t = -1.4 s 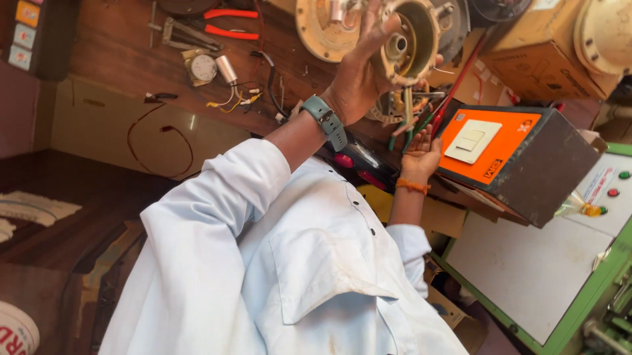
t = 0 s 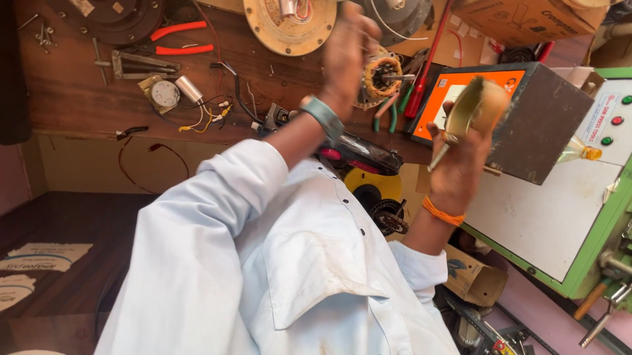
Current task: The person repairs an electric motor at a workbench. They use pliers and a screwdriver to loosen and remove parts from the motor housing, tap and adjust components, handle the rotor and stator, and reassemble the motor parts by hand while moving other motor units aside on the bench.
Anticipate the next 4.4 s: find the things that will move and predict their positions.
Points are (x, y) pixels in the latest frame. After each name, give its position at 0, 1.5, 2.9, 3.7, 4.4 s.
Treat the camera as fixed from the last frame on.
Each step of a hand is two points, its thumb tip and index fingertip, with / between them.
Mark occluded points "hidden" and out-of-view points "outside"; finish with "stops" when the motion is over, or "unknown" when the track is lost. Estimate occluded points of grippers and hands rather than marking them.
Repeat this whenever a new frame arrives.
brass motor end cover: (477, 110) (405, 77) (391, 78) (391, 83) (381, 75)
copper-wound motor stator with rotor shaft: (380, 76) (369, 78) (366, 75) (371, 83) (356, 76)
pliers with faded orange handles: (388, 104) hidden hidden hidden (404, 125)
left hand: (355, 10)/(375, 31) (325, 38)/(345, 65) (321, 42)/(347, 66) (377, 107)/(372, 53) (366, 101)/(360, 49)
right hand: (473, 128)/(485, 95) (370, 94)/(431, 53) (365, 93)/(408, 55) (366, 99)/(410, 64) (394, 111)/(399, 103)

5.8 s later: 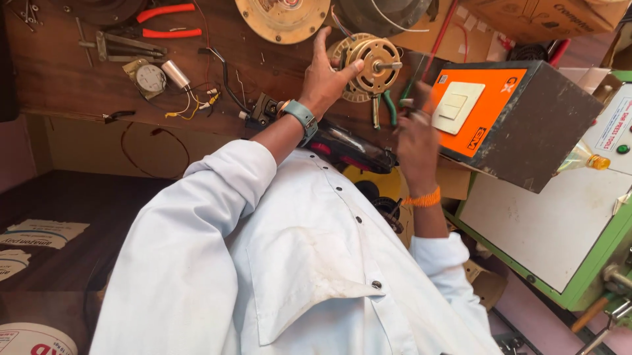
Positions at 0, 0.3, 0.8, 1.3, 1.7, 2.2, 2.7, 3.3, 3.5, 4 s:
brass motor end cover: (375, 65) (377, 65) (381, 62) (383, 58) (379, 59) (378, 61) (377, 61) (389, 61) stops
pliers with faded orange handles: (415, 106) (434, 113) (417, 116) (407, 105) (417, 57) (427, 84) (389, 104) stops
left hand: (360, 61)/(328, 23) (364, 62)/(334, 28) (371, 54)/(344, 51) (374, 51)/(342, 43) (367, 54)/(340, 46) (369, 50)/(340, 46) (370, 52)/(345, 18) (385, 77)/(401, 53) (387, 76)/(405, 50) (393, 74)/(409, 40)
right hand: (406, 120)/(433, 86) (410, 130)/(438, 100) (405, 132)/(417, 104) (408, 127)/(418, 92) (424, 86)/(430, 43) (414, 91)/(443, 49) (412, 52)/(417, 45) (412, 65)/(414, 59) (415, 62)/(419, 60) (411, 62)/(433, 72)

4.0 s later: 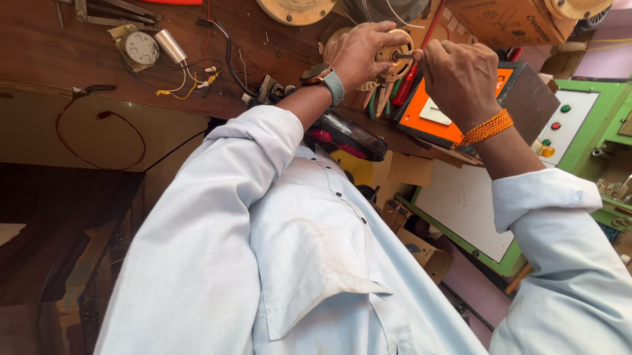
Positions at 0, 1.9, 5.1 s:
left hand: (396, 65)/(415, 34) (384, 35)/(364, 25) outside
right hand: (419, 55)/(437, 66) (434, 67)/(428, 73) (470, 275)/(448, 259)

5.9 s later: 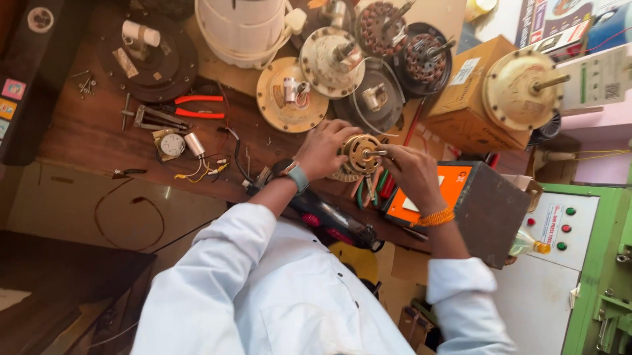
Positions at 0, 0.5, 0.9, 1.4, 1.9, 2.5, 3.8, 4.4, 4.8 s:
brass motor end cover: (363, 154) (364, 154) (362, 153) (360, 160) (357, 154) (348, 154) stops
pliers with faded orange handles: (366, 187) (366, 187) (366, 187) (366, 187) (355, 193) (342, 200) (398, 191) (374, 197) (386, 177)
left hand: (346, 159)/(358, 132) (372, 137)/(373, 125) (375, 153)/(374, 139) (363, 156)/(352, 120) (349, 151)/(327, 135) (342, 148)/(322, 116) (344, 152)/(322, 118) (350, 153)/(329, 120) (350, 153)/(332, 118)
right hand: (379, 158)/(383, 146) (387, 156)/(393, 158) (380, 160)/(397, 163) (378, 198)/(376, 196) (356, 178)/(387, 151) (328, 202)/(362, 184) (371, 203)/(407, 190) (363, 206)/(385, 180) (374, 197)/(400, 166)

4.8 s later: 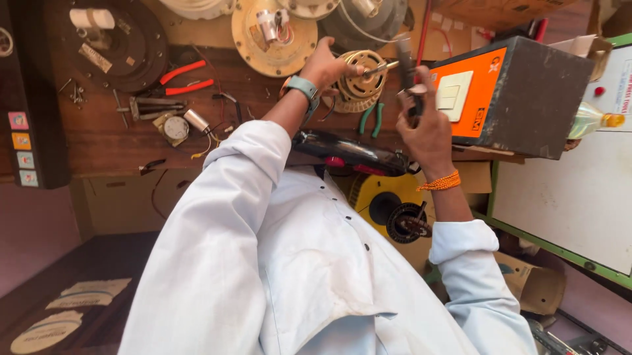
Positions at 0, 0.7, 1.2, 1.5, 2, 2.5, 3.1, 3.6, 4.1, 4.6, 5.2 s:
brass motor end cover: (363, 75) (366, 71) (374, 63) (381, 63) (385, 64) (388, 65) (386, 69) (387, 67) (388, 66) (379, 69) (381, 67)
copper-wound motor stator with rotor shaft: (353, 81) (354, 79) (361, 73) (366, 75) (371, 77) (375, 80) (372, 81) (371, 77) (371, 77) (363, 77) (364, 76)
pliers with faded orange handles: (409, 87) (409, 135) (401, 100) (391, 114) stops
left hand: (362, 72)/(332, 38) (367, 66)/(343, 48) (376, 56)/(356, 37) (378, 92)/(387, 33) (383, 94)/(393, 30) (395, 77)/(399, 29) (393, 73)/(394, 30) (389, 67)/(359, 27) (387, 65)/(345, 21) (381, 67)/(341, 20) (383, 64)/(338, 15)
right hand: (400, 114)/(422, 69) (398, 144)/(399, 135) (389, 85)/(398, 81) (424, 64)/(421, 51) (408, 57)/(403, 50) (394, 65)/(399, 59) (394, 63)/(412, 58) (407, 64)/(405, 54) (399, 67)/(402, 51) (399, 66)/(402, 58) (388, 63)/(417, 63)

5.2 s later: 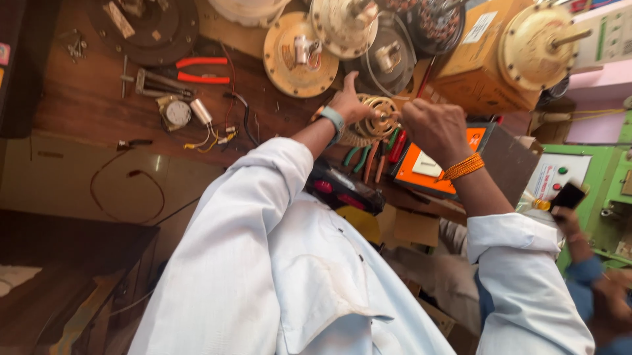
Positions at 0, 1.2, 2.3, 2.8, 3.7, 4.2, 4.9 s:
brass motor end cover: (381, 117) (381, 120) (558, 160) (519, 173) stops
copper-wound motor stator with rotor shaft: (364, 120) (363, 122) (379, 119) stops
left hand: (385, 116)/(355, 63) (372, 151)/(377, 91) (375, 139)/(377, 81) (366, 101)/(357, 83) (338, 112)/(337, 99) (324, 106)/(324, 103) (367, 141)/(375, 93)
right hand: (394, 116)/(416, 123) (376, 152)/(397, 91) (544, 157)/(568, 142) (532, 170)/(562, 155) (429, 154)/(423, 152) (513, 184)/(509, 172) (429, 141)/(435, 121)

